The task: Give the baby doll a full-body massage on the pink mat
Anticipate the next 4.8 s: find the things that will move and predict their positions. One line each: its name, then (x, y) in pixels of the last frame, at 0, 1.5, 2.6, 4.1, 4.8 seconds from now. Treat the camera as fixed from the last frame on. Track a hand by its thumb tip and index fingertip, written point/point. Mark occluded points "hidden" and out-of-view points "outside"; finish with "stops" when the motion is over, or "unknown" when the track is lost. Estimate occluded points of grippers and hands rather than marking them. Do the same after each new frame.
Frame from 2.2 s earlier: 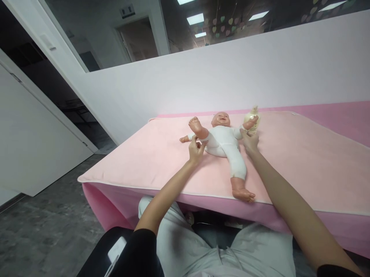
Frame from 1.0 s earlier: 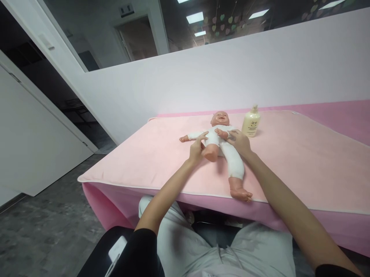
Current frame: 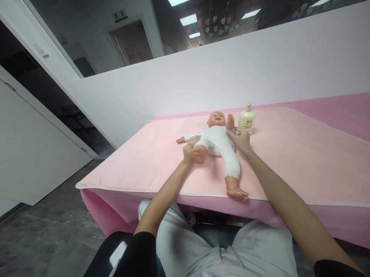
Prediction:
right hand: (228, 132)/(230, 132) (235, 195)/(240, 185) (236, 147)/(237, 145) (227, 133)/(227, 132) (229, 143)/(229, 141)

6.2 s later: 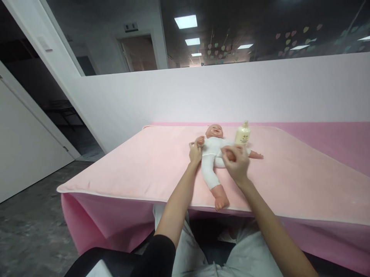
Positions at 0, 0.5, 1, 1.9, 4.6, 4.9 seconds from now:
left hand: (200, 146)/(198, 141) (189, 144)/(189, 143) (195, 143)/(194, 143) (199, 144)/(198, 141) (177, 143)/(176, 139) (176, 143)/(175, 140)
right hand: (225, 153)/(224, 152) (241, 190)/(242, 188) (232, 178)/(228, 174) (234, 170)/(230, 166) unknown

